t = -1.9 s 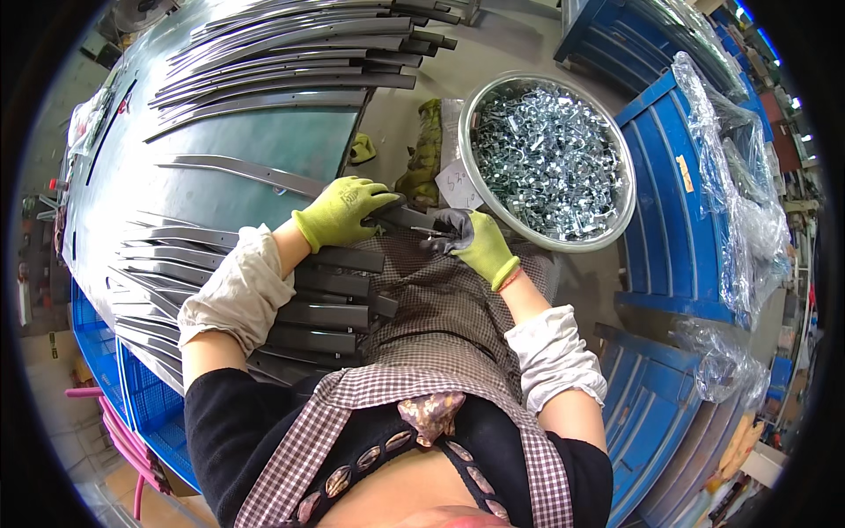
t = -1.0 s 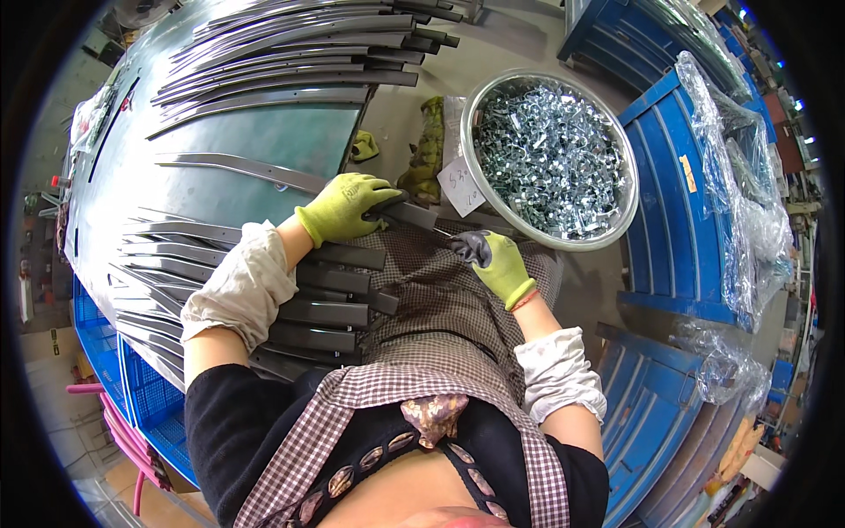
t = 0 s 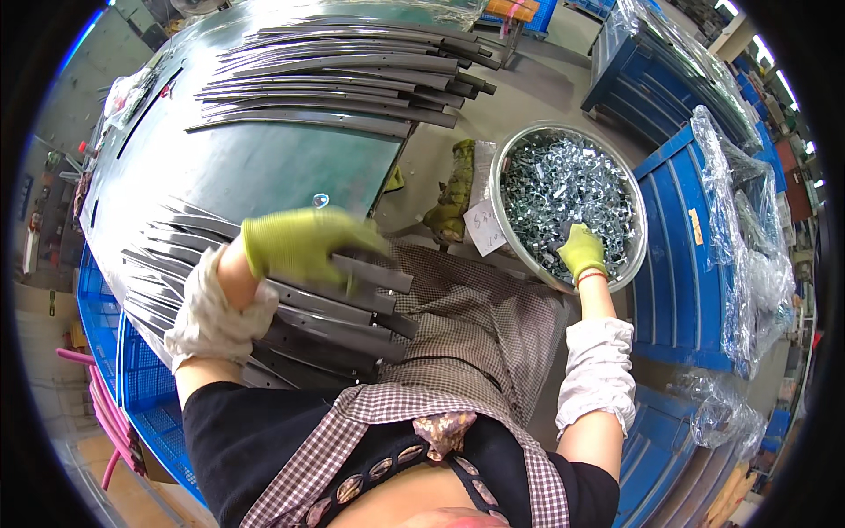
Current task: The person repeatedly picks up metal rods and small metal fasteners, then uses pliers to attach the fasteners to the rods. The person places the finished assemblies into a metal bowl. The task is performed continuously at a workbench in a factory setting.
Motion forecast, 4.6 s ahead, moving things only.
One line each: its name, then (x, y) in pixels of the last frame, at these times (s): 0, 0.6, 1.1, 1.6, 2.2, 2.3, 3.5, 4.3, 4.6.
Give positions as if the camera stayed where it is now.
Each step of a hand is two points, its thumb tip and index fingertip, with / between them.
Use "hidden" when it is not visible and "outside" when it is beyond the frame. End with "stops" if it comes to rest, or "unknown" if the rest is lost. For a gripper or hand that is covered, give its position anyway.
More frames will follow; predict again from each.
long curved dark metal rod: (288, 251) (306, 256) stops
long curved dark metal rod: (297, 117) (311, 151) (320, 196) (321, 197) (321, 197) (321, 197) (330, 204) stops
thin metal hand tool: hidden hidden (584, 284) (467, 289) (461, 290) (463, 269) (450, 257) (461, 271) (450, 271)
small silver metal clip: hidden (565, 224) (600, 223) (467, 277) (462, 282) (465, 265) (441, 249) hidden hidden
left hand: (353, 286)/(393, 258) (364, 180)/(374, 158) (386, 228)/(398, 194) (415, 308)/(442, 281) (413, 296)/(437, 277) (409, 285)/(434, 263) (391, 250)/(415, 217) (393, 256)/(415, 227) (392, 259)/(413, 232)
right hand: (558, 243)/(567, 235) (563, 235)/(566, 236) (591, 226)/(580, 227) (464, 303)/(458, 280) (458, 305)/(455, 282) (460, 285)/(459, 270) (450, 264)/(452, 243) (471, 288)/(465, 274) (461, 281)/(463, 276)

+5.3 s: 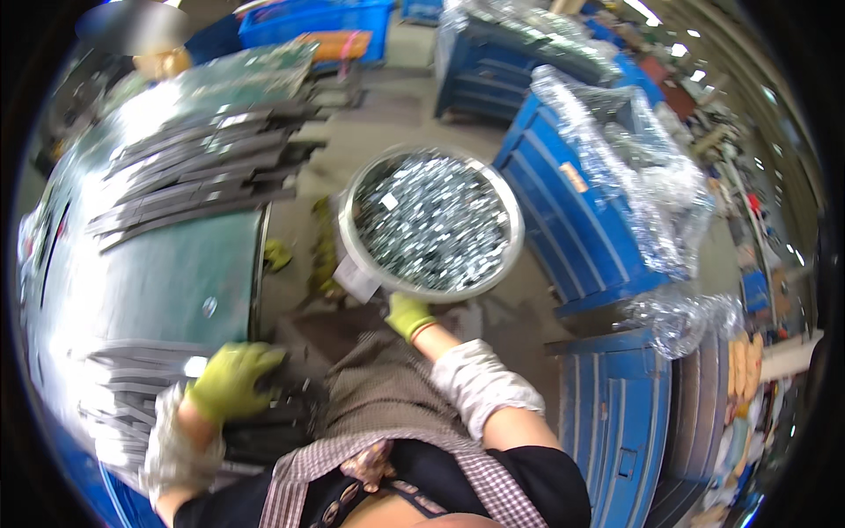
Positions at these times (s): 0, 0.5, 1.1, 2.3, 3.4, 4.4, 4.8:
left hand: (274, 395)/(280, 356) (253, 401)/(259, 373) (312, 393)/(301, 363) (276, 317)/(275, 307) (279, 325)/(277, 311) (326, 270)/(324, 249) (212, 194)/(186, 180)
right hand: (385, 310)/(393, 295) (380, 320)/(392, 310) (341, 397)/(325, 367) (684, 427)/(685, 417) (487, 307)/(492, 303) (330, 294)/(320, 280) (408, 222)/(402, 206)

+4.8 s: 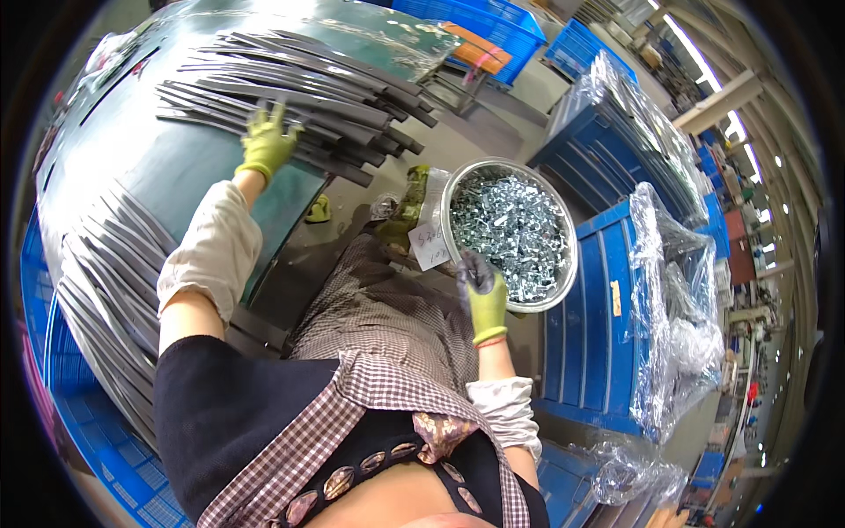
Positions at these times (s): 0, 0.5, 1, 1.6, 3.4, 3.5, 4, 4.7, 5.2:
long curved dark metal rod: (264, 140) (281, 137) (263, 163) (288, 180) (288, 180) (288, 180) (288, 180) (290, 192) (296, 193)
thin metal hand tool: hidden hidden hidden hidden (383, 267) (383, 267) (390, 268) (388, 262) (398, 275)
small silver metal clip: hidden hidden hidden (533, 234) (376, 254) (376, 253) (395, 247) (374, 253) hidden
left hand: (299, 126)/(282, 98) (308, 93)/(285, 81) (295, 126)/(280, 104) (314, 137)/(306, 106) (359, 286)/(374, 256) (359, 287)/(374, 257) (351, 279)/(370, 252) (328, 263)/(351, 234) (328, 259)/(351, 231)
right hand: (460, 270)/(463, 252) (528, 236)/(550, 229) (534, 235)/(537, 239) (530, 239)/(532, 231) (370, 284)/(373, 259) (370, 284)/(368, 265) (381, 281)/(380, 264) (386, 268)/(382, 258) (408, 291)/(403, 281)

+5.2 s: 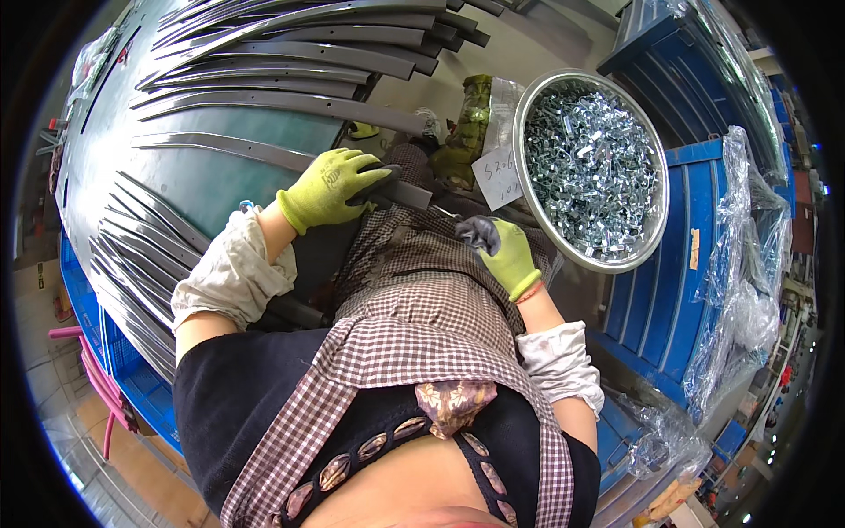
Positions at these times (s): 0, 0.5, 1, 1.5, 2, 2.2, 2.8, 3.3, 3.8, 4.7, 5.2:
long curved dark metal rod: (291, 158) (291, 157) (285, 170) (221, 223) stops
long curved dark metal rod: (288, 102) (288, 102) (288, 102) (290, 100) (299, 128) (297, 138) (298, 148) (298, 148) (298, 148) (301, 156) (299, 157)
thin metal hand tool: (454, 218) (449, 220) (467, 219) hidden hidden hidden (436, 249) (438, 230) (457, 213) (463, 218) (455, 217)
small silver metal clip: hidden hidden hidden hidden (602, 157) (601, 158) (425, 239) (418, 244) (452, 199) (450, 209) hidden
left hand: (364, 207)/(389, 171) (368, 204)/(391, 169) (352, 221)/(376, 187) (349, 140)/(365, 106) (368, 165)/(394, 134) (365, 179)/(392, 144) (395, 256)/(418, 227) (409, 236)/(403, 223) (388, 201)/(406, 156) (370, 205)/(391, 165) (374, 205)/(393, 167)
right hand: (468, 237)/(461, 225) (458, 239)/(453, 228) (488, 233)/(496, 219) (552, 178)/(558, 166) (594, 174)/(596, 166) (586, 191)/(588, 172) (432, 272)/(422, 244) (422, 261)/(443, 225) (442, 228)/(460, 200) (478, 237)/(471, 223) (465, 235)/(461, 226)

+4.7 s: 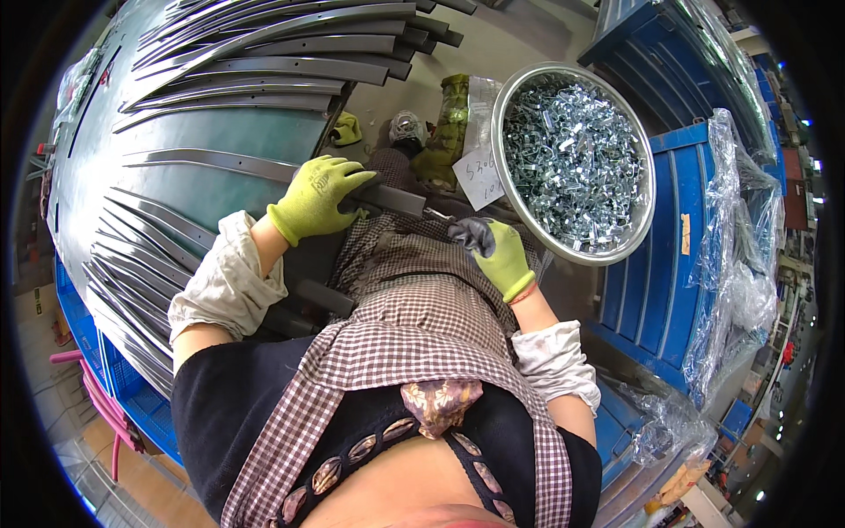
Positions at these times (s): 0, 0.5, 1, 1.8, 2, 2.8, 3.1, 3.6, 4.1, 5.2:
long curved dark metal rod: (280, 172) (277, 173) (266, 192) (228, 229) (228, 229) (228, 229) (228, 229) (228, 229) (228, 229) hidden
long curved dark metal rod: (231, 102) (231, 102) (231, 102) (208, 106) (213, 106) (278, 155) stops
thin metal hand tool: (446, 220) (438, 220) (435, 223) hidden hidden hidden (427, 245) (421, 271) (423, 226) (446, 215)
small silver metal clip: hidden hidden hidden hidden (594, 173) (460, 206) (419, 251) (396, 279) (404, 228) hidden
left hand: (353, 214)/(370, 173) (356, 214)/(372, 175) (355, 222)/(367, 188) (291, 125)/(291, 84) (292, 129)/(295, 91) (399, 256)/(422, 220) (390, 270)/(397, 243) (393, 254)/(396, 245) (352, 213)/(375, 171) (363, 208)/(380, 170)
right hand: (462, 239)/(455, 225) (449, 237)/(445, 229) (455, 234)/(441, 220) (570, 191)/(581, 183) (585, 189)/(590, 185) (465, 234)/(460, 225) (421, 262)/(429, 228) (418, 277)/(411, 231) (434, 226)/(428, 201) (455, 235)/(447, 224)

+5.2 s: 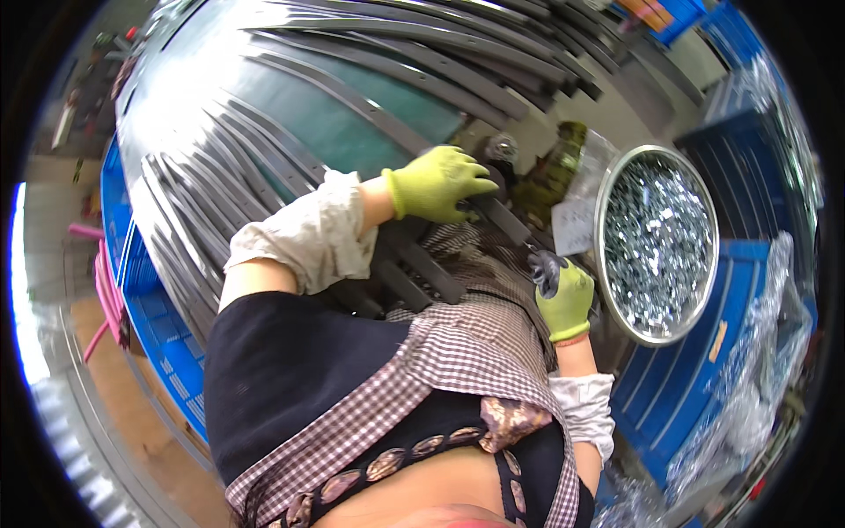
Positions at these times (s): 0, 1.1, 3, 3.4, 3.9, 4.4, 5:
long curved dark metal rod: (403, 136) (318, 168) stops
long curved dark metal rod: (396, 73) (373, 63) (415, 125) (415, 125) (417, 138) stops
thin metal hand tool: (536, 251) hidden (521, 255) (528, 240) (534, 227) (538, 247) (548, 253)
small silver metal clip: hidden hidden (517, 239) (523, 229) (529, 220) hidden hidden
left hand: (463, 215)/(492, 187) (432, 119)/(448, 82) (477, 265)/(504, 261) (466, 213)/(511, 181) (460, 215)/(495, 191) (462, 201)/(496, 175) (459, 205)/(492, 182)
right hand: (537, 271)/(535, 259) (615, 267)/(635, 251) (501, 293)/(505, 254) (521, 257)/(538, 233) (528, 242)/(521, 231) (549, 272)/(544, 258) (561, 273)/(571, 273)

